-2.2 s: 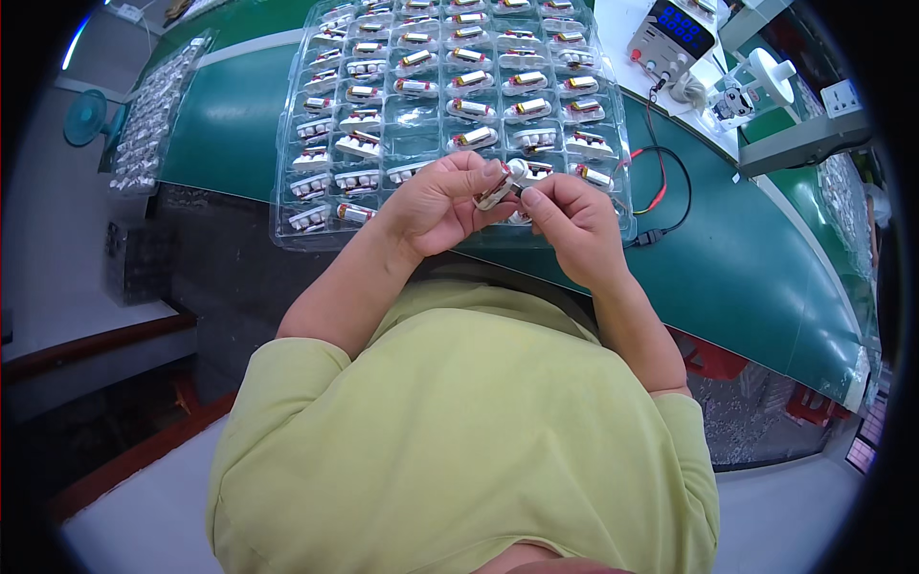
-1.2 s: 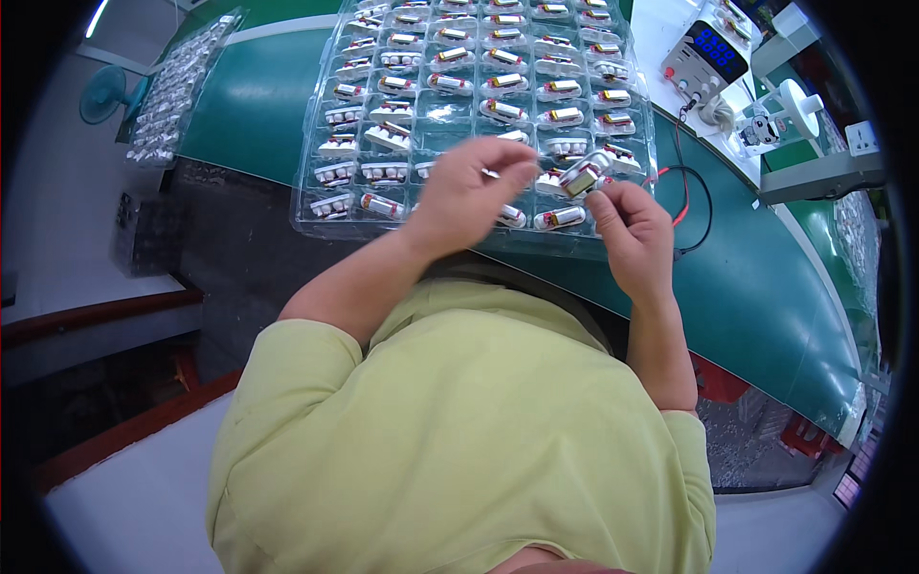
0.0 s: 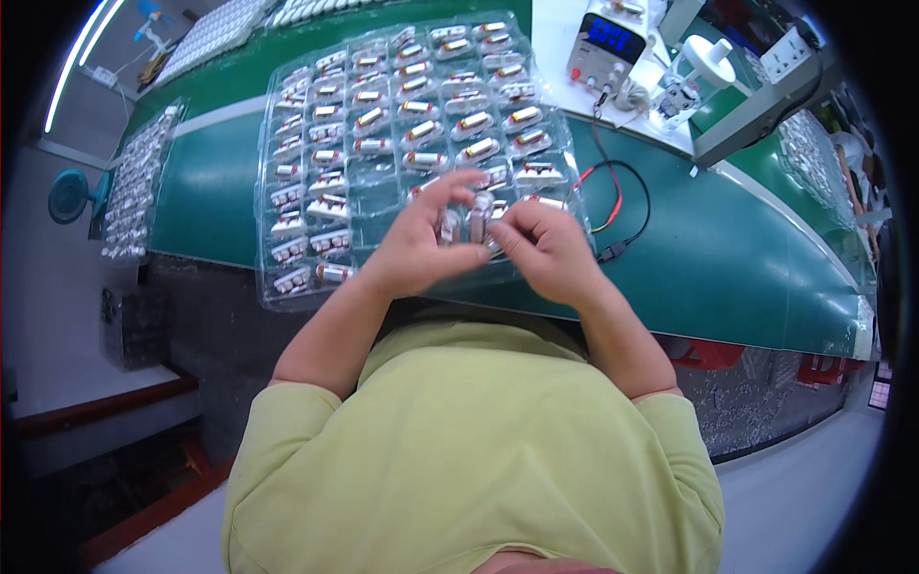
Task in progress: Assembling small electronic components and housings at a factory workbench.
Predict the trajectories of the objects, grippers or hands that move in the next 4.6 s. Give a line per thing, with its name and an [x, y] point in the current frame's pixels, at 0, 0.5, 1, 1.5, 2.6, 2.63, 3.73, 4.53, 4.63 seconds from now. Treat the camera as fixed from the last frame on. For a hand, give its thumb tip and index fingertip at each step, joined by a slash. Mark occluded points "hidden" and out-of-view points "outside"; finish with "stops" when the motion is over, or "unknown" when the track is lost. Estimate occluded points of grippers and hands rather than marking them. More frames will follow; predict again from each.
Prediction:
white oval battery module: [480, 218] [393, 171] [384, 168] [375, 165] stops
white oval battery module: [449, 225] [375, 188] [384, 208] [453, 223] [467, 197] [467, 191] [467, 213] [392, 217] [393, 227]
white oval battery module: [371, 268] [371, 268] [371, 268] [371, 268] [385, 256] [382, 246] [448, 218] hidden hidden
red and black test cable: [620, 227] [626, 202] [612, 221] [609, 227] [614, 216] [613, 214] [623, 227] [617, 215] [616, 216]
left hand: [478, 249]/[480, 199] [401, 189]/[400, 161] [383, 145]/[405, 178] [439, 163]/[470, 208] [380, 262]/[372, 249] [381, 258]/[373, 245] [475, 238]/[484, 191] [415, 219]/[391, 200] [416, 225]/[395, 211]
right hand: [497, 229]/[504, 235] [548, 200]/[557, 222] [504, 223]/[513, 240] [468, 241]/[476, 250] [494, 208]/[501, 196] [493, 206]/[500, 195] [480, 225]/[487, 224] [516, 187]/[517, 203] [515, 187]/[516, 204]

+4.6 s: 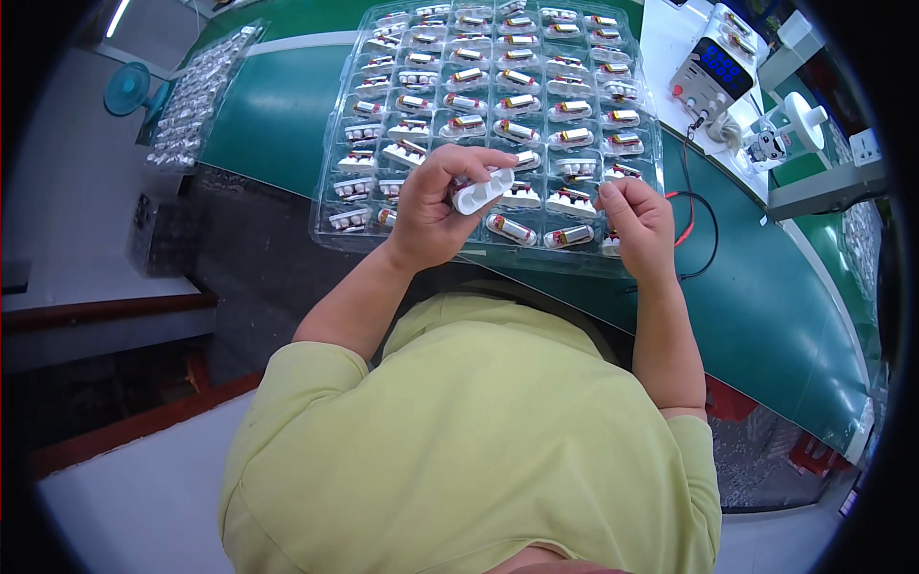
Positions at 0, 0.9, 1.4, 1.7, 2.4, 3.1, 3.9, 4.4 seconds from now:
white oval battery module: [482, 191] [440, 213] [452, 221] stops
white oval battery module: hidden hidden hidden [493, 215] [534, 207] [570, 201] [575, 161] [554, 193]
left hand: [499, 196]/[485, 176] [428, 218]/[450, 201] [439, 221]/[455, 193] [480, 131]/[532, 171] [564, 183]/[578, 203] [573, 205]/[577, 200] [551, 219]/[549, 147] [555, 224]/[563, 170]
right hand: [603, 187]/[598, 203] [595, 187]/[591, 201] [596, 186]/[591, 199] [557, 216]/[561, 231] [545, 235]/[556, 250] [586, 224]/[585, 233] [587, 187]/[595, 188] [566, 207]/[570, 214]

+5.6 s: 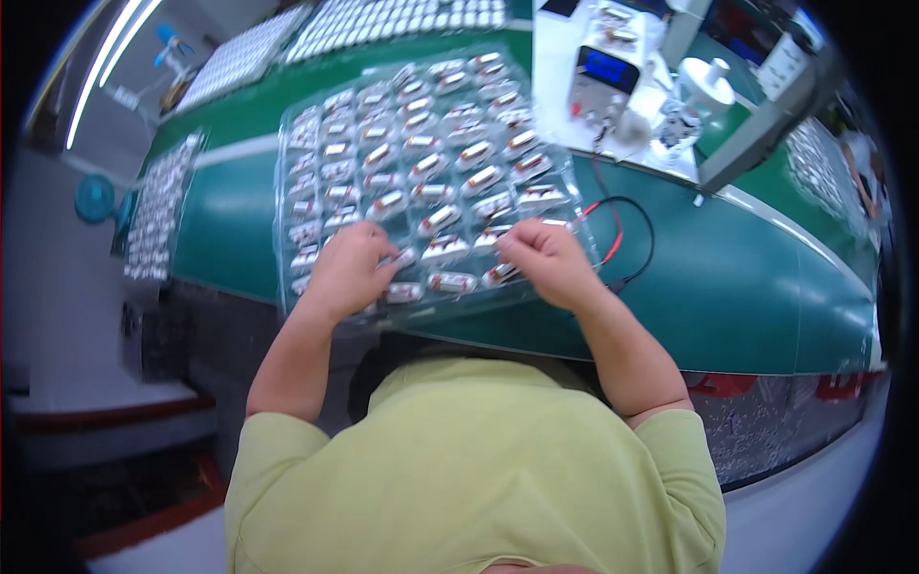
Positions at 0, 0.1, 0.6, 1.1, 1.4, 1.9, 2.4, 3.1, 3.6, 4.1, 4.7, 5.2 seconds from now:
white oval battery module: hidden hidden hidden [621, 30] outside [491, 247] [480, 234] [498, 246] [488, 244] [482, 244] [484, 248] [477, 251]
left hand: [395, 264]/[393, 249] [405, 246]/[399, 236] [623, 38]/[609, 21] [622, 35]/[613, 19] [597, 12]/[582, 6] [484, 236]/[487, 236] [457, 219]/[484, 223] [496, 253]/[490, 233] [472, 264]/[462, 235] [469, 270]/[463, 242] [492, 271]/[488, 219] [484, 279]/[479, 229]
right hand: [501, 245]/[503, 258] [496, 247]/[499, 261] [489, 254]/[499, 268] [485, 254]/[495, 268] [487, 254]/[499, 269] [516, 245]/[512, 260] [506, 241]/[507, 256] [508, 255]/[517, 262] [508, 250]/[516, 238] [504, 260]/[512, 251] [501, 259]/[504, 264] [498, 268]/[503, 269]

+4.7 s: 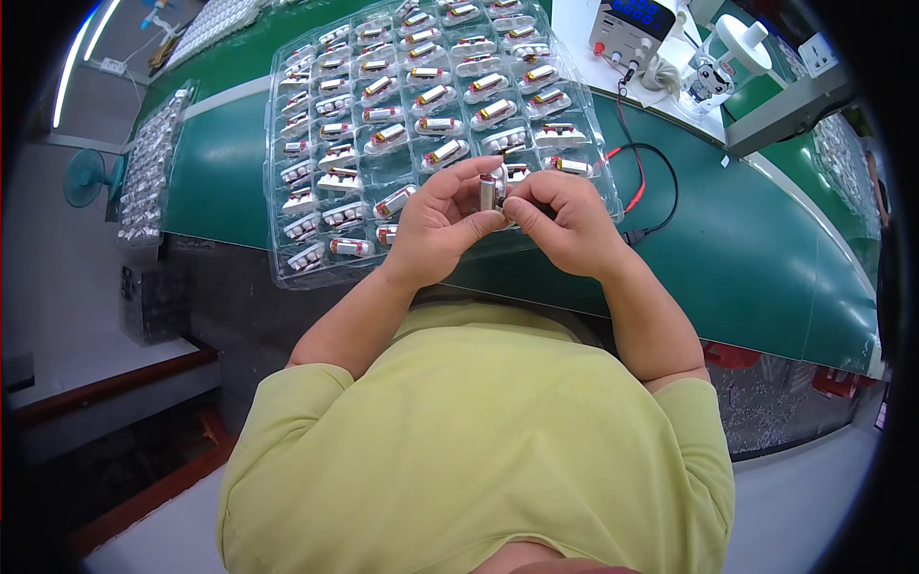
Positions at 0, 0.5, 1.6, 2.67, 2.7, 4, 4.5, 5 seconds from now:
white oval battery module: [492, 192] [484, 195] [465, 147] hidden hidden hidden hidden hidden
left hand: [500, 218]/[498, 161] [491, 226]/[487, 171] [479, 157]/[478, 118] outside outside [502, 160]/[509, 152] [510, 179]/[515, 146] [510, 185]/[500, 131]
right hand: [511, 204]/[514, 210] [507, 214]/[513, 215] [529, 180]/[538, 194] [507, 188]/[516, 199] [507, 187]/[517, 199] [546, 159]/[536, 173] [538, 177]/[545, 190] [541, 171]/[552, 161]

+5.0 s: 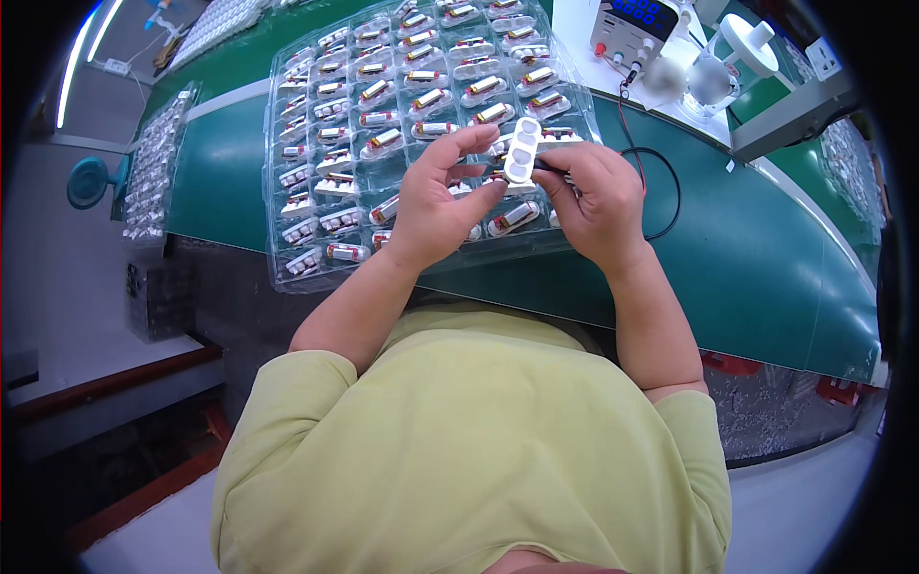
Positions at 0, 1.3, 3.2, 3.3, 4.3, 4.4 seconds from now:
white oval battery module: [523, 151] [510, 169] [510, 171] [510, 170] [497, 200] [498, 201]
left hand: [505, 186]/[494, 132] [504, 187]/[502, 136] [504, 191]/[503, 143] [504, 192]/[501, 143] [506, 228]/[504, 181] [506, 230]/[505, 182]
right hand: [536, 173]/[547, 162] [524, 186]/[527, 191] [526, 190]/[529, 191] [524, 190]/[528, 191] [512, 216]/[520, 213] [513, 220]/[521, 215]

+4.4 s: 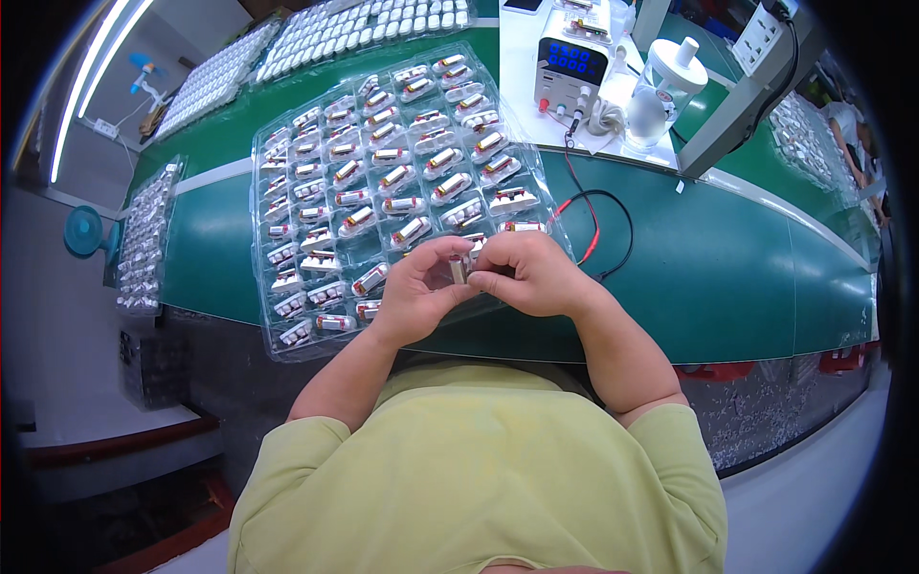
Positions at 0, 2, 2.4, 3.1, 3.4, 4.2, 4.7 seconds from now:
white oval battery module: [462, 265] [458, 256] [460, 309] [363, 250] stops
white oval battery module: [336, 323] [336, 323] [336, 323] [339, 316] [322, 314] [439, 298] [457, 301]
left hand: [474, 290]/[469, 246] [474, 281]/[465, 233] [453, 313]/[457, 273] [336, 316]/[340, 305] [324, 321]/[322, 310] [435, 294]/[443, 257] [467, 314]/[465, 273]
right hand: [479, 281]/[486, 275] outside [482, 315]/[489, 309] [520, 293]/[522, 295] [486, 303]/[483, 294] [462, 297]/[467, 302] [476, 304]/[489, 311]

